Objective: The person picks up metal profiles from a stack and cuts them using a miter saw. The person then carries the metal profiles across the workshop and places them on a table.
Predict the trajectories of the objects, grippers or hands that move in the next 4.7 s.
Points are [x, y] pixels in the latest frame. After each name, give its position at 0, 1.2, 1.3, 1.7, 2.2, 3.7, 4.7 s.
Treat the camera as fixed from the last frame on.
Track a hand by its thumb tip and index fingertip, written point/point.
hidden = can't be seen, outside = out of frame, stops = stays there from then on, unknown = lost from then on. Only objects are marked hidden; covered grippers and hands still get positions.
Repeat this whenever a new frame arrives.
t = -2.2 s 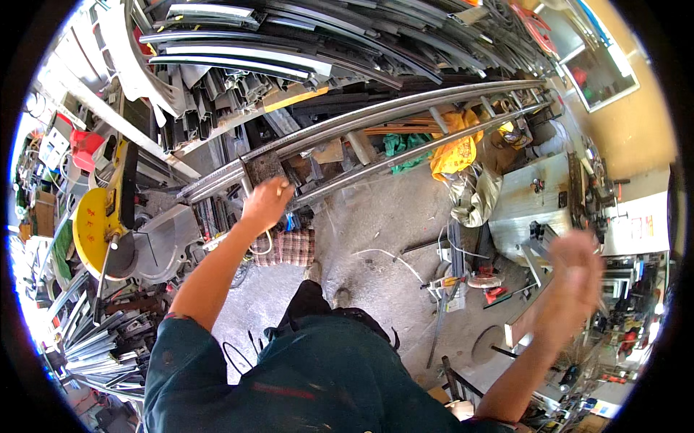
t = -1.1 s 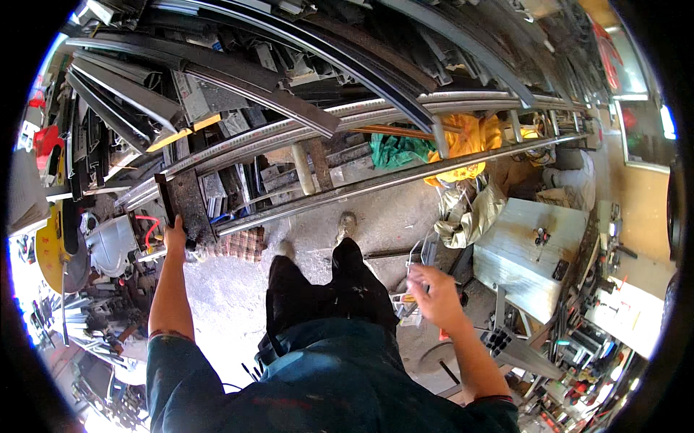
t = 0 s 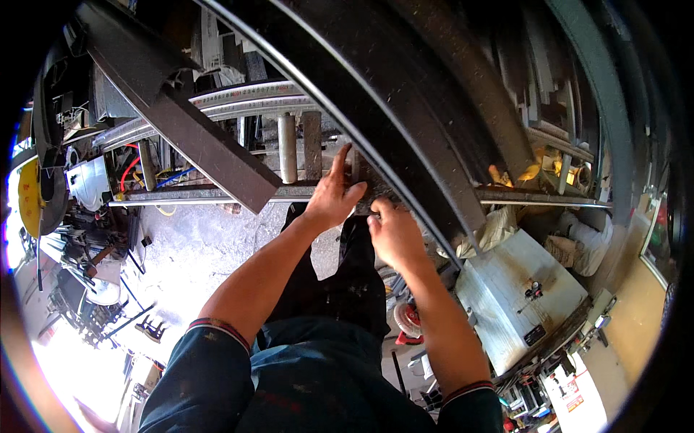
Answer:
dark metal sliding stop block: [371, 182] [362, 180] [362, 152] [370, 177] [364, 182] [361, 203] [361, 202]
left hand: [361, 190]/[346, 151] [351, 175]/[332, 148] [355, 178]/[338, 149] [346, 184]/[329, 153] [353, 180]/[332, 146] [358, 183]/[344, 167] [358, 182]/[343, 163]
right hand: [373, 213]/[381, 203] [335, 153]/[271, 94] [324, 246]/[286, 220] [367, 232]/[381, 205] [357, 221]/[364, 220] [371, 227]/[377, 221] [372, 229]/[378, 225]

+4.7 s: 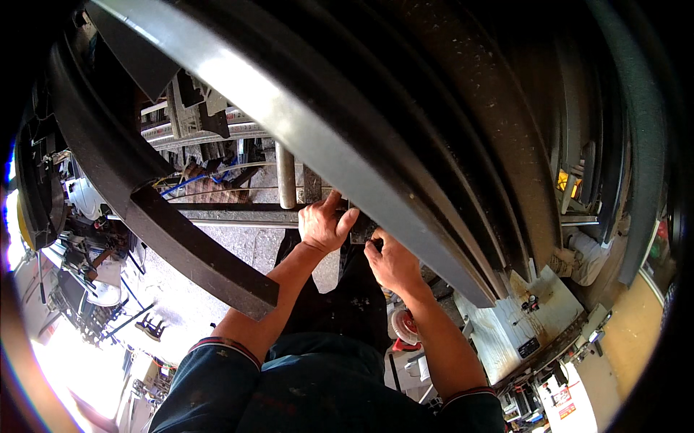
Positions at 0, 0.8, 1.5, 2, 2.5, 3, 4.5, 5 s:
dark metal sliding stop block: [362, 226] [361, 226] [361, 228] [361, 227] [388, 176] [385, 182] hidden hidden
yellow miter saw: [23, 224] [23, 224] [23, 224] [23, 224] [23, 224] [23, 224] [53, 172] [51, 186]
left hand: [360, 210]/[345, 187] [360, 210]/[346, 191] [359, 209]/[344, 195] [358, 209]/[343, 188] [360, 210]/[344, 177] [295, 264]/[269, 225] [132, 318]/[135, 314] [55, 260]/[56, 254]
right hand: [372, 252]/[378, 247] [370, 254]/[377, 247] [380, 236]/[377, 243] [372, 246]/[380, 243] [361, 257]/[378, 254] [371, 215]/[384, 218] [51, 142]/[60, 131] [42, 156]/[50, 152]

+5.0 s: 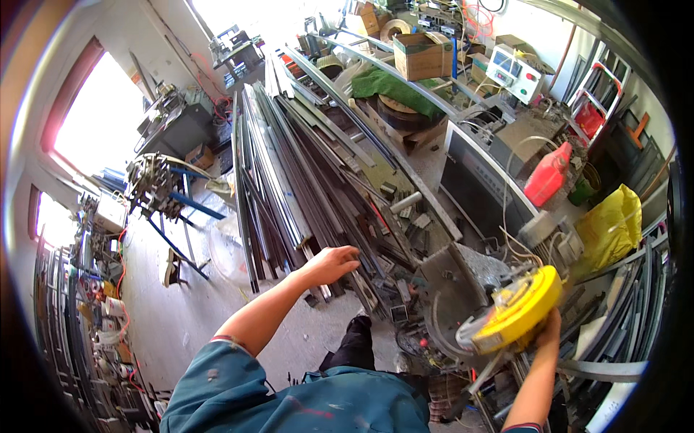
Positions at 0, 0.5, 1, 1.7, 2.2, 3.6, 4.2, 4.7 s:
yellow miter saw: [515, 312] [524, 320] [528, 335] [526, 341] [521, 320] [523, 325] [522, 333] [520, 329]
long gray metal profile: [342, 108] [342, 108] [358, 111] [368, 116] [366, 125] [393, 163] [394, 162] [384, 146]
left hand: [356, 264]/[357, 253] [382, 174]/[380, 174] [387, 151]/[387, 162] [405, 162]/[396, 158] [417, 182]/[417, 187] [431, 234]/[427, 238] [421, 225]/[433, 217] [423, 213]/[430, 211]
right hand: [553, 301]/[542, 298] [508, 372]/[518, 371] outside [452, 431]/outside [465, 399]/[474, 416] [460, 410]/[463, 417] [456, 407]/[467, 421] [459, 401]/[465, 415]

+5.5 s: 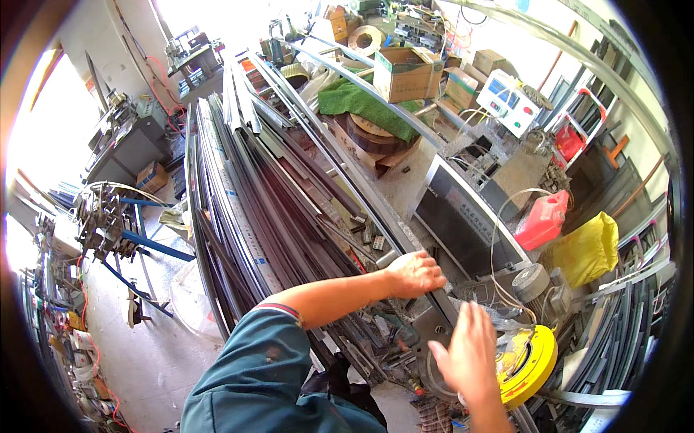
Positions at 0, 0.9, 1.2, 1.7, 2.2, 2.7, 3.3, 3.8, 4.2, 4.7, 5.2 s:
long gray metal profile: [352, 179] [341, 164] [341, 145] [326, 124] [358, 131] [379, 99] [415, 125] [361, 156] [242, 200] [210, 180] [233, 211]
left hand: [430, 286]/[432, 283] [405, 233]/[398, 228] [401, 203]/[397, 194] [365, 161]/[368, 147] [303, 267]/[300, 246] [367, 210]/[366, 204] [476, 138]/[482, 155] [403, 157]/[406, 178] [295, 210]/[306, 225] [230, 181]/[243, 187] [252, 231]/[234, 227]
right hand: [435, 350]/[469, 310] [487, 395]/[491, 381] [487, 367]/[492, 357] [433, 244]/[441, 232] [446, 191]/[447, 186] [537, 182]/[538, 172] [601, 348]/[604, 324] [524, 417]/[528, 390] outside/[445, 419] [266, 328]/[278, 304] [246, 282]/[262, 260]

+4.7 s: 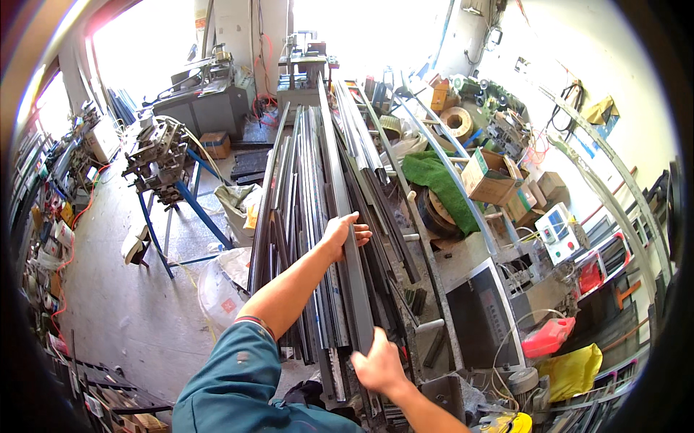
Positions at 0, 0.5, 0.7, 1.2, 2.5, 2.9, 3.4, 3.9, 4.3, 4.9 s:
long gray metal profile: [342, 206] [322, 233] [320, 229] [323, 214] stops
bunch of dark gray metal profiles: [363, 130] [363, 130] [363, 130] [363, 130] [342, 125] [392, 81] [430, 156] [477, 94] [457, 87] [434, 187]
left hand: [355, 215]/[361, 225] [338, 261]/[318, 248] [337, 257]/[318, 248] [295, 302]/[285, 291] [339, 285]/[330, 265] [333, 284]/[327, 269] [325, 287]/[319, 270] [323, 282]/[317, 265] stops
right hand: [358, 353]/[370, 336] [328, 304]/[346, 291] [369, 225]/[382, 220] [373, 176]/[386, 158] [353, 157]/[361, 155] [442, 99]/[446, 92] [480, 237]/[488, 223] [557, 125]/[552, 112] [537, 133]/[539, 122] [492, 298]/[501, 285]

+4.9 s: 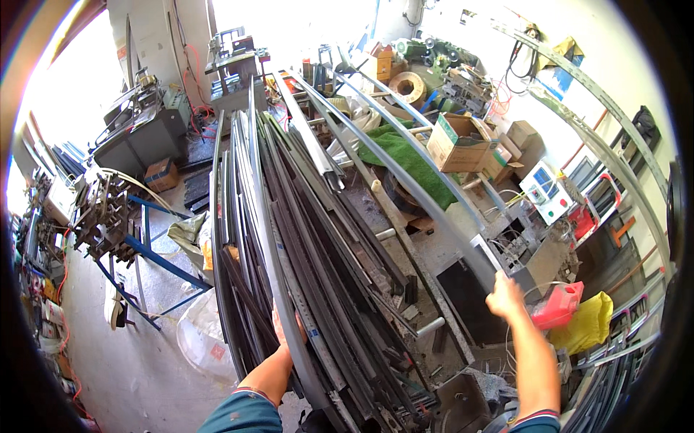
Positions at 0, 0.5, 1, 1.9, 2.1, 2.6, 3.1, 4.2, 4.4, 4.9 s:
bunch of dark gray metal profiles: [401, 179] [491, 16] [429, 116] [374, 215] [391, 204] [452, 217] [503, 279] [446, 298] [456, 310] [475, 325]
left hand: [297, 314]/[285, 297] [308, 311]/[297, 294] [302, 310]/[291, 294] [298, 318]/[293, 301] [298, 318]/[293, 302] [262, 276]/[259, 267] [443, 206]/[464, 208] [426, 246]/[409, 253] [426, 241]/[425, 255] [436, 278]/[439, 288]
right hand: [495, 297]/[503, 278] [619, 51]/[597, 16] [550, 205]/[549, 180] [427, 331]/[420, 329] [448, 322]/[435, 316] [540, 350]/[519, 344] outside/[558, 424] outside/[501, 414] outside/[508, 416] [519, 429]/[530, 410]

